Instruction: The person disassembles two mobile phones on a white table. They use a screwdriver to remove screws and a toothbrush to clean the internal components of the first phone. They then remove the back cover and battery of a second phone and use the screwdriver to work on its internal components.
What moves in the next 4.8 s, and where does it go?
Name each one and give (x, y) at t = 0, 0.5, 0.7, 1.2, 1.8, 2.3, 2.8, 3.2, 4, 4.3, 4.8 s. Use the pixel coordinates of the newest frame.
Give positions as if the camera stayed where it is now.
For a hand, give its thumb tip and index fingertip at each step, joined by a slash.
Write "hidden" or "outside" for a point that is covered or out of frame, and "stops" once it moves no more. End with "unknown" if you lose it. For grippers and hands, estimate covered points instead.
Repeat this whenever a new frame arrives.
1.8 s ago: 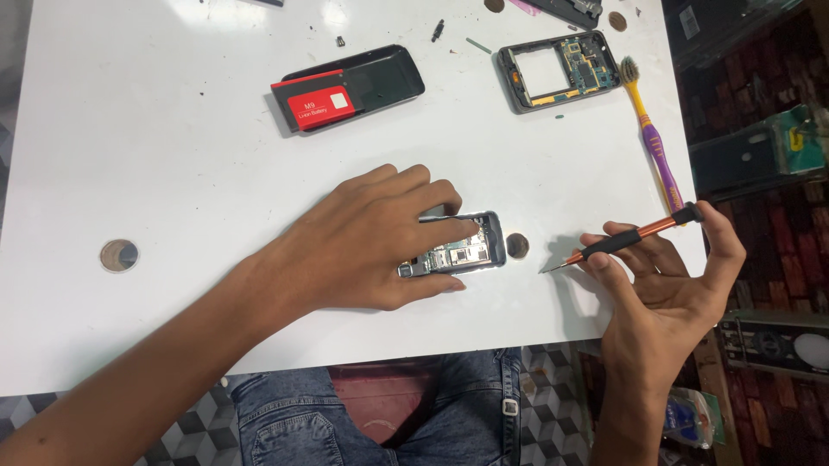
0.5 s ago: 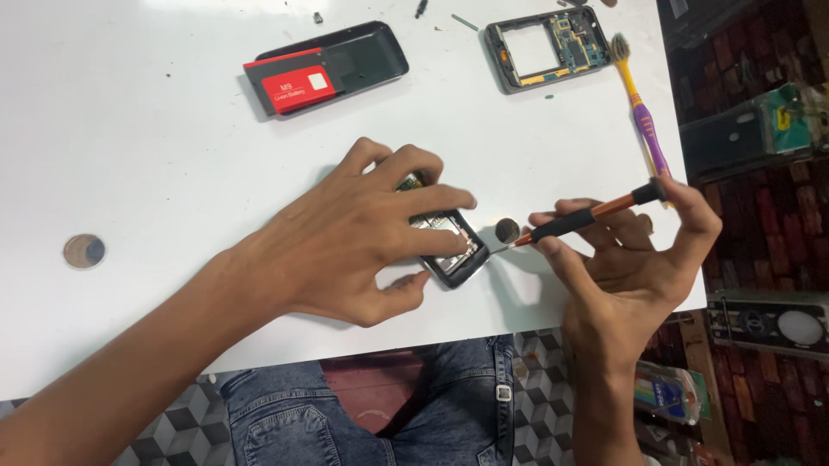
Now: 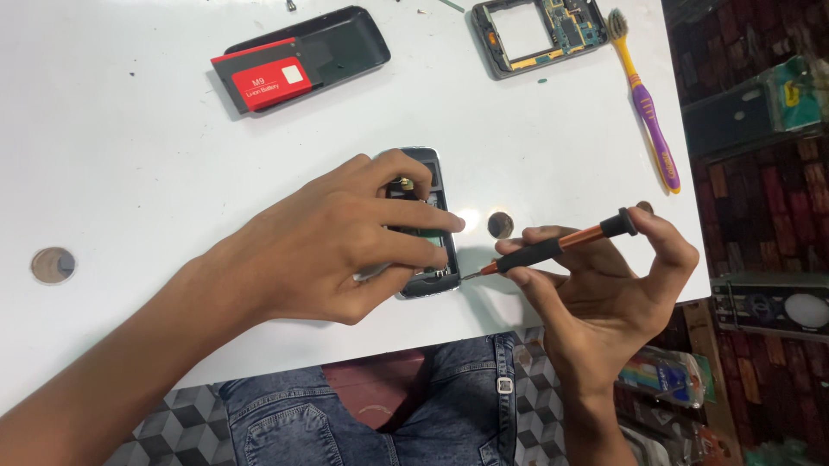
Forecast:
opened black phone with exposed circuitry: (421, 223) (424, 216) (426, 216) (425, 215) (423, 216) (425, 215) (427, 216) (429, 215) (431, 202) (433, 199) (432, 196)
orange and black precision screwdriver: (551, 247) (545, 260) (546, 259) (502, 290) (502, 271) (508, 265) (505, 272) (504, 271) (462, 266) (468, 240) (458, 238)
left hand: (403, 272)/(434, 267) (436, 296)/(435, 270) (435, 298)/(434, 271) (426, 295)/(430, 272) (428, 301)/(437, 272) (429, 303)/(434, 275) (432, 302)/(435, 273) (431, 302)/(437, 273) (424, 253)/(439, 233) (413, 238)/(462, 208) (423, 231)/(464, 214)
right hand: (519, 259)/(626, 218) (511, 267)/(620, 233) (511, 265)/(624, 228) (478, 308)/(533, 270) (506, 287)/(546, 233) (492, 281)/(557, 224) (482, 295)/(556, 242) (471, 289)/(547, 235) (451, 286)/(508, 228) (438, 272)/(512, 208) (450, 263)/(504, 200)

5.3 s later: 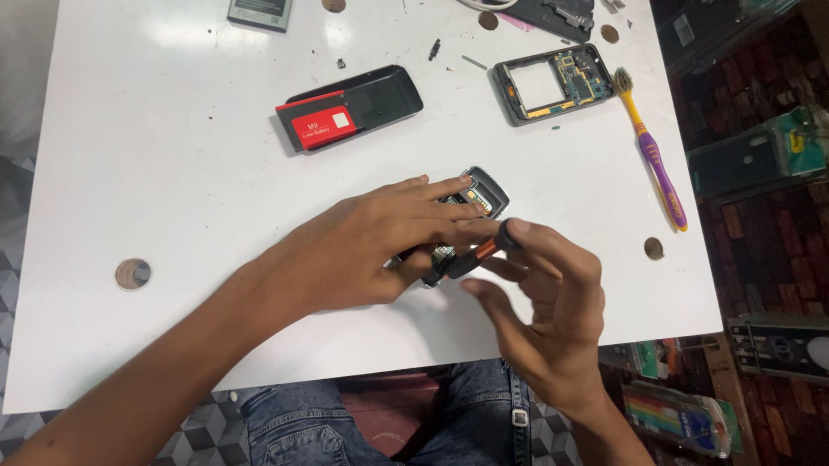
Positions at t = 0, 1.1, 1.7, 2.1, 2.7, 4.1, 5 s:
orange and black precision screwdriver: (481, 252) (489, 262) (484, 265) (477, 259) (483, 262) stops
right hand: (471, 286)/(522, 227) (468, 286)/(523, 239) (457, 294)/(520, 247) (458, 291)/(513, 239) (467, 281)/(519, 234) (470, 286)/(528, 245) (463, 298)/(521, 249)

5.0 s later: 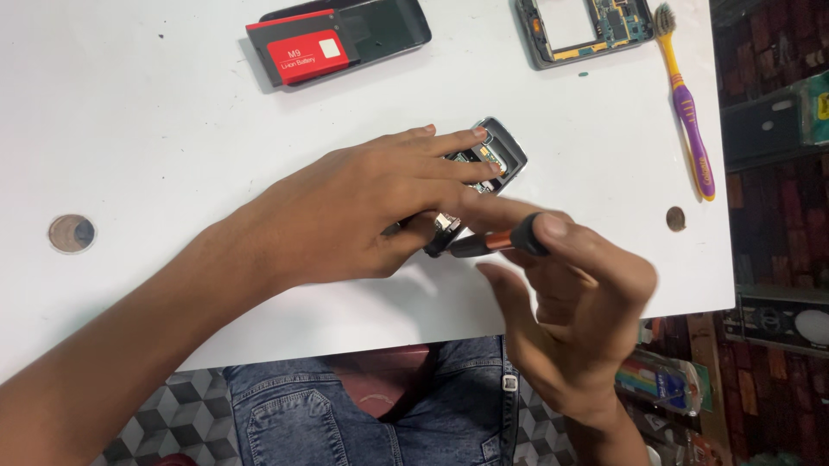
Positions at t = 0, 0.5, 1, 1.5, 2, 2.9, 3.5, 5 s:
orange and black precision screwdriver: (495, 241) (501, 244) (500, 229) (505, 235) (535, 223) (502, 252) (507, 221) (474, 225)
left hand: (427, 217)/(480, 205) (437, 216)/(495, 201) (450, 218)/(495, 198) (432, 216)/(486, 198) (432, 215)/(485, 198) (427, 212)/(484, 198) (434, 224)/(496, 204) (420, 222)/(487, 207)
right hand: (468, 273)/(549, 220) (457, 263)/(555, 199) (471, 262)/(549, 204) (473, 251)/(560, 189) (499, 237)/(609, 189) (466, 264)/(538, 211) (475, 233)/(570, 180) (448, 248)/(526, 190)

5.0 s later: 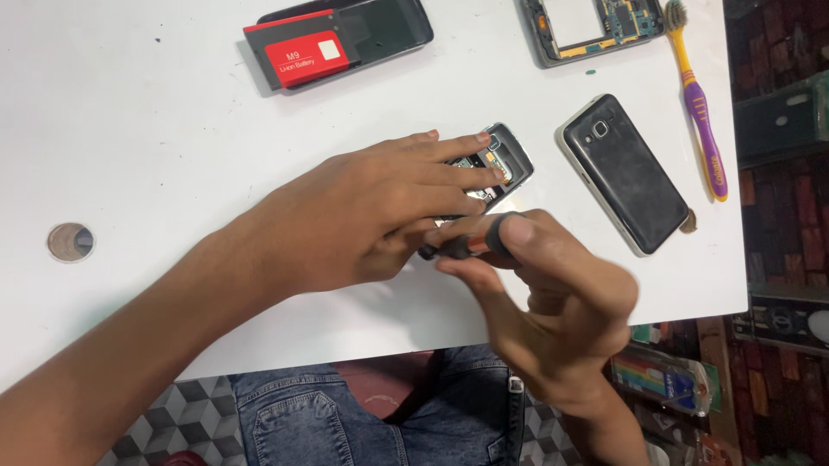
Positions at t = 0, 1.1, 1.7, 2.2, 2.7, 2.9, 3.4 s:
orange and black precision screwdriver: (473, 242) (500, 273) (494, 254) (483, 264) (501, 236) (475, 257) (482, 231)
left hand: (419, 232)/(487, 217) (426, 222)/(485, 207) (423, 217)/(481, 202) (426, 216)/(487, 200) (418, 206)/(473, 199) (409, 216)/(486, 209) (431, 219)/(478, 201)
right hand: (447, 263)/(526, 210) (445, 274)/(502, 224) (457, 259)/(528, 209) (435, 287)/(526, 229) (454, 259)/(564, 221) (458, 268)/(546, 231) (430, 244)/(550, 192)

